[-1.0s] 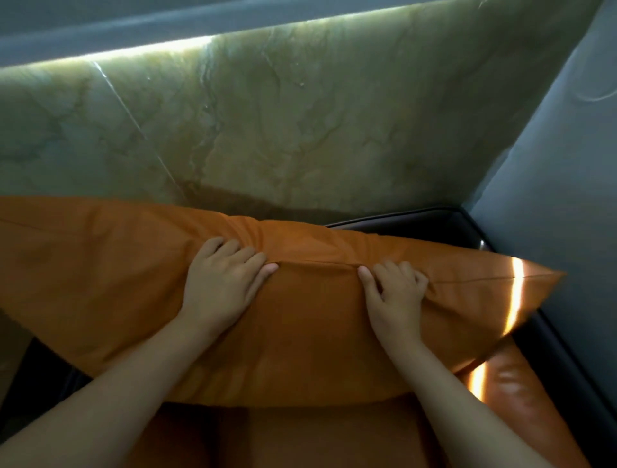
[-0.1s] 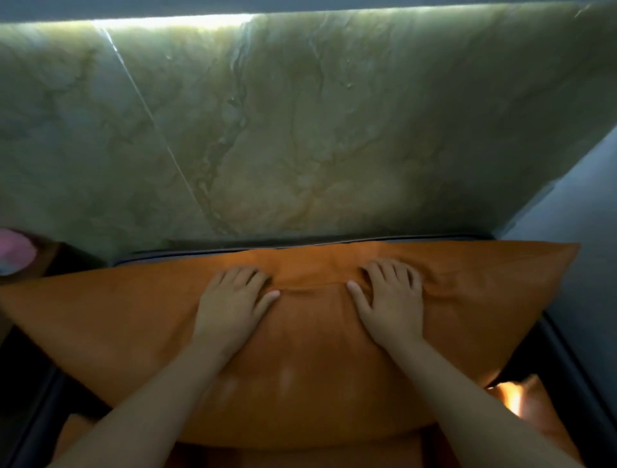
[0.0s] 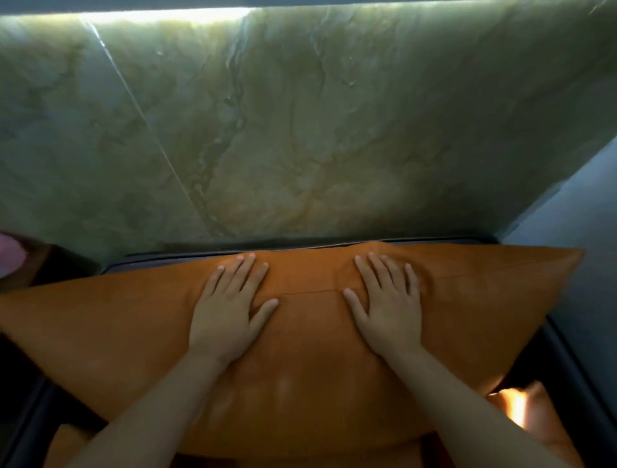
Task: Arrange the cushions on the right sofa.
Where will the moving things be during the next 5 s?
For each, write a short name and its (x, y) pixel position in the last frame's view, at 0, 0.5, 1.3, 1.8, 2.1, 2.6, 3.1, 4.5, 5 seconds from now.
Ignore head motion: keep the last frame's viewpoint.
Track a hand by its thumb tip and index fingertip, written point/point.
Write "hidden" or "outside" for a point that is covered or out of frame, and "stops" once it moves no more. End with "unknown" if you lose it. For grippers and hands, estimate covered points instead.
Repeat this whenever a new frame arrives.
large orange leather cushion: (304, 343) (304, 330) (301, 321) (304, 329) stops
small orange leather cushion: (66, 446) (66, 446) (66, 446) (66, 446) (66, 446) outside outside outside outside
left hand: (273, 296)/(261, 266) (274, 284)/(262, 255) (294, 359)/(290, 312) (268, 450)/(247, 382) outside outside outside outside outside
right hand: (348, 287)/(359, 262) (342, 279)/(354, 252) (317, 350)/(322, 310) (301, 394)/(309, 340) outside outside outside outside outside

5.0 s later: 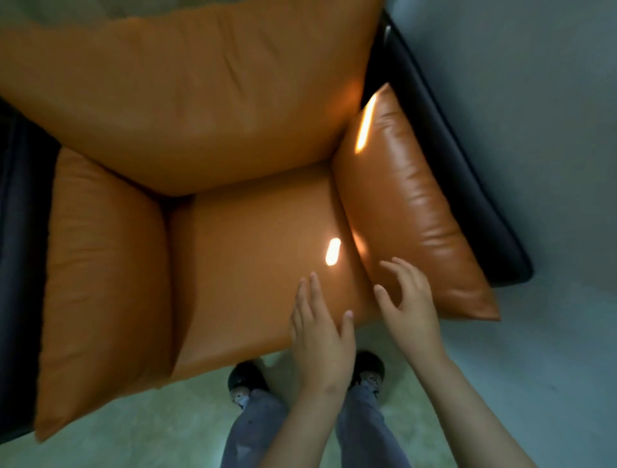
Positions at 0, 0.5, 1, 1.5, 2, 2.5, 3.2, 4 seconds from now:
small glossy orange leather cushion: (405, 212) (374, 204) (379, 220) (376, 191) (387, 189) (400, 197) stops
left hand: (349, 306)/(308, 267) (456, 314)/(430, 247) (462, 322)/(415, 253) (448, 287)/(405, 225) (424, 302)/(397, 237) (334, 330)/(320, 269) (115, 140)/(71, 85) (195, 108)/(184, 66)
right hand: (377, 286)/(380, 264) (438, 290)/(475, 256) (445, 293)/(473, 270) (432, 258)/(470, 232) (433, 262)/(473, 247) (351, 323)/(371, 268) (186, 119)/(188, 77) (231, 90)/(220, 59)

